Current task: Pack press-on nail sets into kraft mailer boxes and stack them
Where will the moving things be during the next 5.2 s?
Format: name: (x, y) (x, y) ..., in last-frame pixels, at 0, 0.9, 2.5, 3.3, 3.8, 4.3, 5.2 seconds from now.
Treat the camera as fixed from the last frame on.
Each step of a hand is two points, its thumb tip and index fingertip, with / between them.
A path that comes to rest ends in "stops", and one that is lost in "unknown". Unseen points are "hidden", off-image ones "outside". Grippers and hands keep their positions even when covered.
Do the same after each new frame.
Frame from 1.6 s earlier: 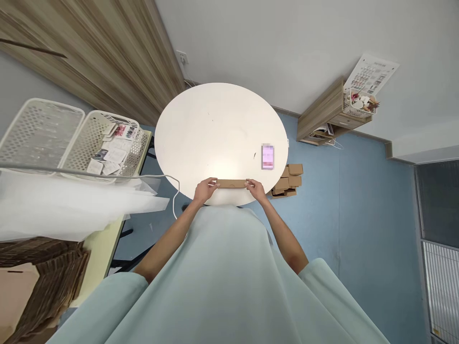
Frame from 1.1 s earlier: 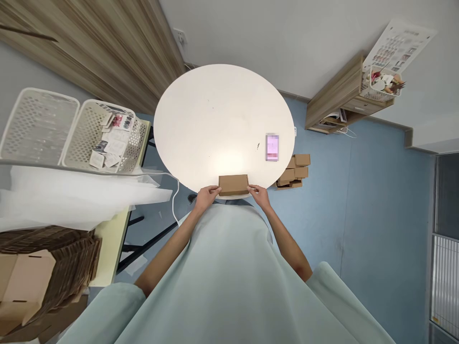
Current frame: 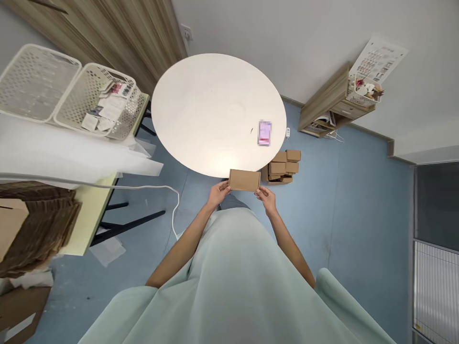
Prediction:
closed kraft mailer box: (245, 181) (300, 180) (278, 154) (278, 154) (278, 154) (278, 154) hidden
left hand: (234, 184)/(231, 181) (291, 185)/(287, 182) unknown
right hand: (256, 188)/(257, 187) (311, 185)/(308, 188) (302, 169)/(301, 170) (321, 168)/(319, 169) (316, 165)/(314, 165) (268, 183)/(269, 181) (173, 159)/(181, 159)

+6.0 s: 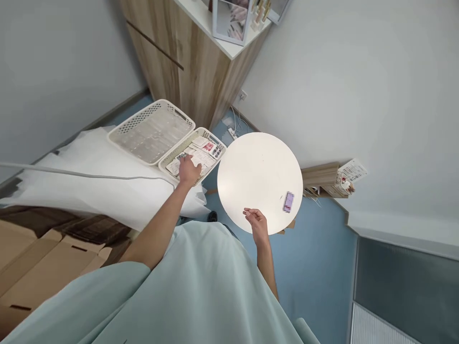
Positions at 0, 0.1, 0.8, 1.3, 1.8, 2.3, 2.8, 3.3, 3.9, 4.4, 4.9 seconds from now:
card of purple press-on nails: hidden (184, 156) (202, 162) (264, 200) (277, 205) (274, 200) (274, 200) (268, 192) (270, 193) (270, 199) (272, 201)
left hand: (201, 164)/(195, 158) (201, 164)/(194, 156) (211, 162)/(209, 160) (269, 198)/(260, 194) (283, 198)/(274, 196) (280, 193)/(273, 190) (281, 194)/(279, 191) (274, 189)/(265, 182) (274, 193)/(266, 184) (275, 195)/(266, 188) (275, 199)/(266, 197)
right hand: (247, 212)/(248, 213) (247, 213)/(249, 215) (255, 207)/(255, 208) (259, 208)/(264, 203) (283, 210)/(272, 206) (279, 205)/(273, 207) (279, 202)/(270, 205) (272, 200)/(270, 201) (274, 200)/(272, 200) (277, 202)/(274, 200) (279, 204)/(274, 204)

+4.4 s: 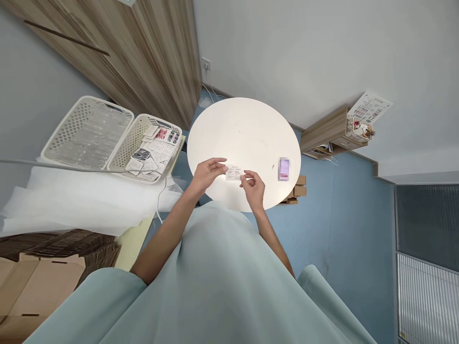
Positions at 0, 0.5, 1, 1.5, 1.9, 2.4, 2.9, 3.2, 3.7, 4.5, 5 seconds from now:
card of purple press-on nails: (234, 173) (237, 175) (237, 172) (237, 173) (236, 177) (236, 180) (233, 183) (232, 182) (226, 181) (215, 183) (215, 183)
left hand: (231, 168)/(227, 162) (234, 172)/(230, 173) (235, 177)/(230, 178) (234, 179)/(228, 176) (232, 174)/(230, 179) (236, 177)/(231, 175) (235, 178)/(237, 174) (236, 180)/(235, 172) (230, 180)/(224, 172) (198, 181)/(197, 175) (169, 171)/(170, 165)
right hand: (242, 175)/(243, 173) (245, 177)/(243, 177) (248, 175)/(244, 175) (245, 174)/(246, 170) (245, 177)/(243, 178) (246, 180)/(244, 178) (240, 182)/(238, 182) (237, 183)/(236, 183) (229, 186)/(232, 188) (222, 191)/(223, 190) (203, 180)/(204, 180)

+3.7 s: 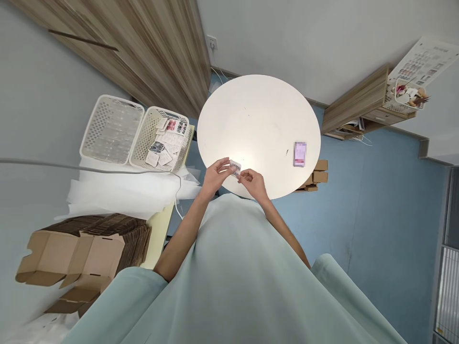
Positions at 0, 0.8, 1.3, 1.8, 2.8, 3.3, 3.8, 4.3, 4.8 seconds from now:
clear hinged plastic case: hidden hidden hidden hidden hidden (101, 130) (176, 145) (224, 160) (239, 172)
left hand: (236, 167)/(230, 159) (208, 169)/(207, 163) (178, 161)/(180, 155) (127, 141)/(116, 135) (114, 120)/(103, 122) (119, 131)/(84, 126) (184, 159)/(154, 138) (227, 173)/(208, 151) (229, 167)/(231, 159)
right hand: (235, 174)/(239, 176) (232, 179)/(233, 178) (210, 169)/(211, 169) (167, 166)/(175, 165) (181, 173)/(189, 173) (175, 170)/(184, 170) (196, 158)/(202, 158) (237, 162)/(239, 161) (248, 165)/(248, 164)

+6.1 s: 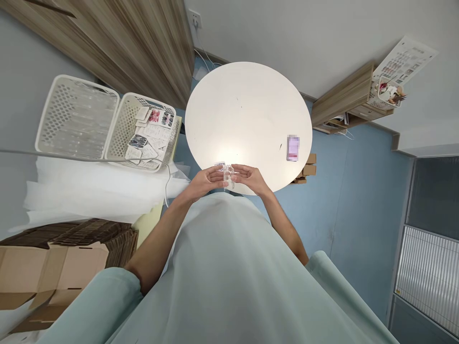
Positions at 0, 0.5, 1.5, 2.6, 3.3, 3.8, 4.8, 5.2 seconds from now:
card of purple press-on nails: hidden hidden hidden (223, 168) (237, 168) (235, 170) (233, 178) (233, 181)
clear hinged plastic case: (228, 176) (228, 167) (225, 173) (194, 179) (226, 165) (232, 163) (232, 168) (231, 171)
left hand: (230, 185)/(228, 166) (229, 176)/(227, 163) (222, 176)/(213, 157) (191, 183)/(181, 168) (222, 169)/(217, 151) (228, 168)/(223, 150) (227, 172)/(224, 154) (226, 176)/(224, 159)
right hand: (230, 178)/(229, 167) (234, 173)/(235, 167) (230, 156)/(231, 159) (228, 169)/(228, 165) (241, 168)/(246, 164) (239, 168)/(240, 165) (244, 156)/(243, 153) (241, 156)/(238, 153)

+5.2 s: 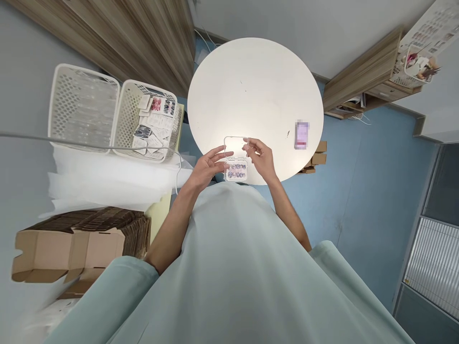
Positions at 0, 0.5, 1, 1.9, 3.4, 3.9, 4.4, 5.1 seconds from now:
card of purple press-on nails: (237, 170) (234, 164) (234, 164) (227, 159) (216, 158) (208, 161) (198, 165) hidden
clear hinged plastic case: (235, 160) (234, 163) (234, 163) (227, 159) (216, 158) (208, 161) (198, 165) hidden
white foam wrapping sheet: (115, 179) (115, 179) (115, 179) (115, 179) (115, 179) (115, 179) (115, 179) (102, 177)
left hand: (230, 165)/(227, 147) (225, 158)/(222, 142) (225, 161)/(223, 143) (222, 166)/(218, 156) (208, 165)/(207, 157) (161, 179)/(151, 173) (160, 174)/(146, 170) (138, 183)/(138, 177)
right hand: (244, 144)/(242, 140) (244, 167)/(239, 158) (242, 174)/(239, 157) (233, 165)/(237, 161) (225, 160)/(226, 159) (182, 167)/(185, 165) (167, 178)/(169, 177) (142, 173)/(157, 168)

